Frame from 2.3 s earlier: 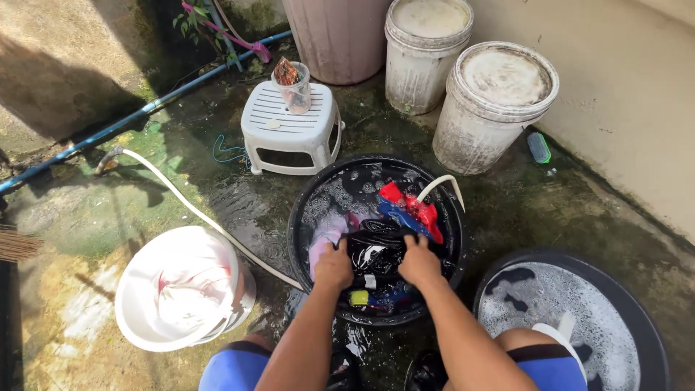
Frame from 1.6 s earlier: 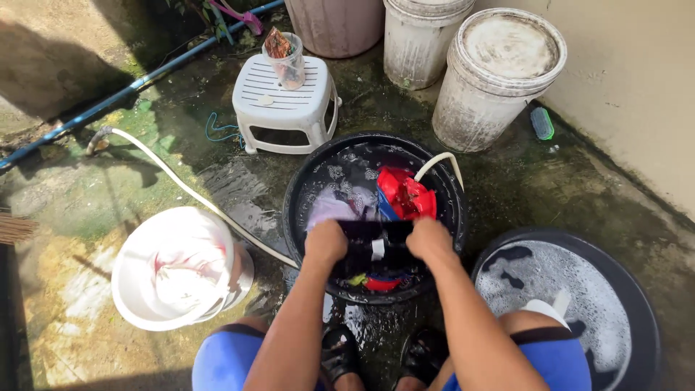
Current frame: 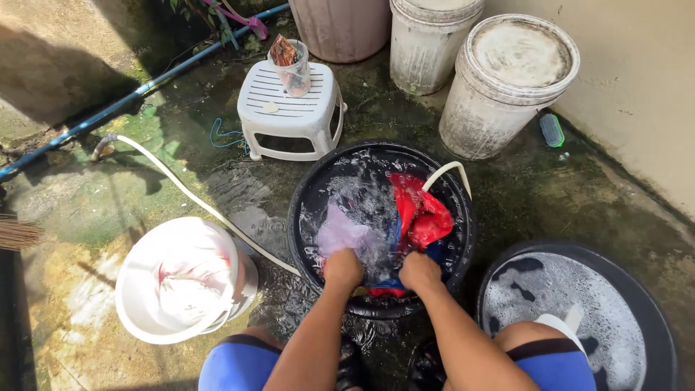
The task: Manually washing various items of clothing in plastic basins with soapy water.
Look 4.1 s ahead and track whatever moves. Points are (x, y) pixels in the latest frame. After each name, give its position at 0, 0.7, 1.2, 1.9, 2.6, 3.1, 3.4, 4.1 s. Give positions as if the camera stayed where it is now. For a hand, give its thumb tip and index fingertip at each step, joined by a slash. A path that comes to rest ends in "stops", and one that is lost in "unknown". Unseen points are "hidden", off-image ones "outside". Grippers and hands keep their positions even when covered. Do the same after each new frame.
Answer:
black garment with white print: (380, 272) (443, 154) (382, 250) (399, 233) (363, 232) (379, 266) (393, 219) (388, 223)
right hand: (408, 270)/(411, 269) (672, 116)/(664, 96) (399, 276)/(403, 242) (429, 203)/(422, 199) (375, 216)/(382, 234) (394, 280)/(400, 259) (400, 270)/(416, 225) (412, 237)/(404, 203)

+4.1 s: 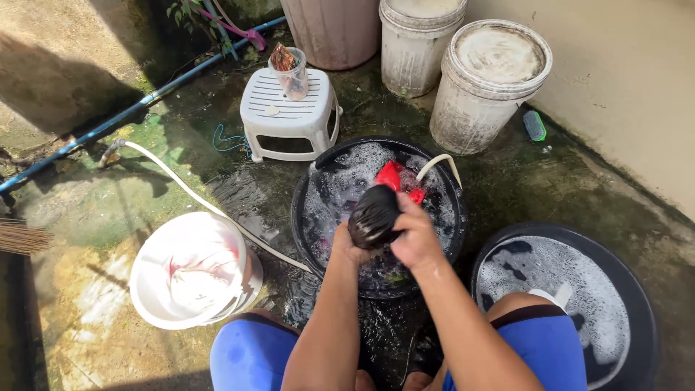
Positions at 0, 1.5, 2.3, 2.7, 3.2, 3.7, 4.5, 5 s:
black garment with white print: (374, 215) (391, 222) (252, 261) (198, 283) (192, 300) stops
lilac garment: (335, 237) (335, 237) (335, 237) (335, 237) (364, 252) (363, 244) (376, 236) (376, 220)
left hand: (354, 213)/(372, 210) (392, 212)/(385, 210) (226, 259)/(216, 255) (197, 279)/(180, 270) (364, 267)/(353, 244) (340, 209)/(347, 217) (373, 258)/(358, 241) (362, 181)/(357, 194)
right hand: (393, 224)/(386, 194) (381, 194)/(374, 202) (274, 217)/(288, 223) (226, 254)/(233, 239) (379, 255)/(377, 254) (391, 227)/(373, 229) (379, 254)/(396, 238) (403, 228)/(392, 226)

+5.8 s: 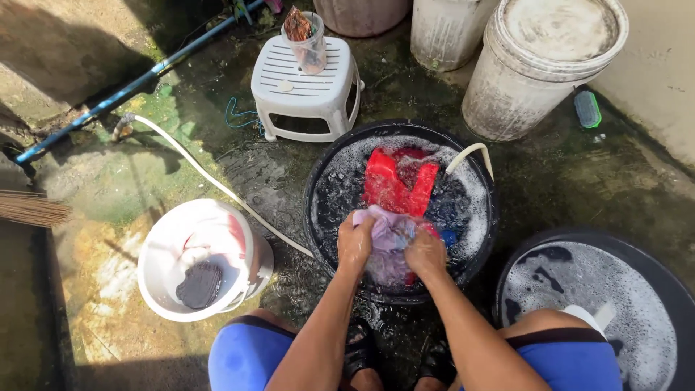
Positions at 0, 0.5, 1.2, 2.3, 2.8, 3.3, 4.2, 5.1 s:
lilac garment: (387, 239) (391, 241) (376, 234) (378, 218) (394, 217) (390, 238) (365, 235) (187, 247)
left hand: (371, 218)/(368, 221) (370, 220)/(376, 223) (369, 217)/(373, 217) (331, 201)/(316, 201) (363, 208)/(382, 198) (363, 207)/(397, 219) (353, 215)/(345, 219) (284, 232)/(284, 233)
right hand: (401, 242)/(408, 241) (420, 225)/(406, 228) (384, 221)/(385, 223) (412, 196)/(411, 183) (426, 200)/(420, 184) (390, 215)/(388, 204) (373, 199)/(357, 212) (307, 229)/(309, 227)

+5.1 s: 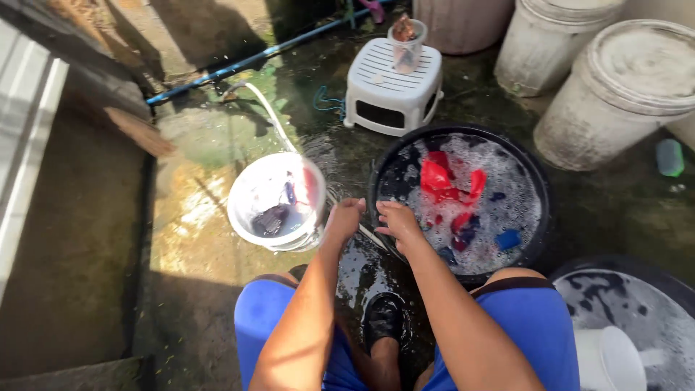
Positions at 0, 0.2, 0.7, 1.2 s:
red and blue garment: (450, 187) (450, 187) (457, 197) (485, 198)
left hand: (361, 201)/(358, 204) (440, 233)/(434, 224) (461, 255)/(456, 257) (455, 196)/(458, 202)
right hand: (379, 205)/(379, 206) (458, 232)/(456, 230) (468, 244)/(463, 248) (481, 223)/(474, 223)

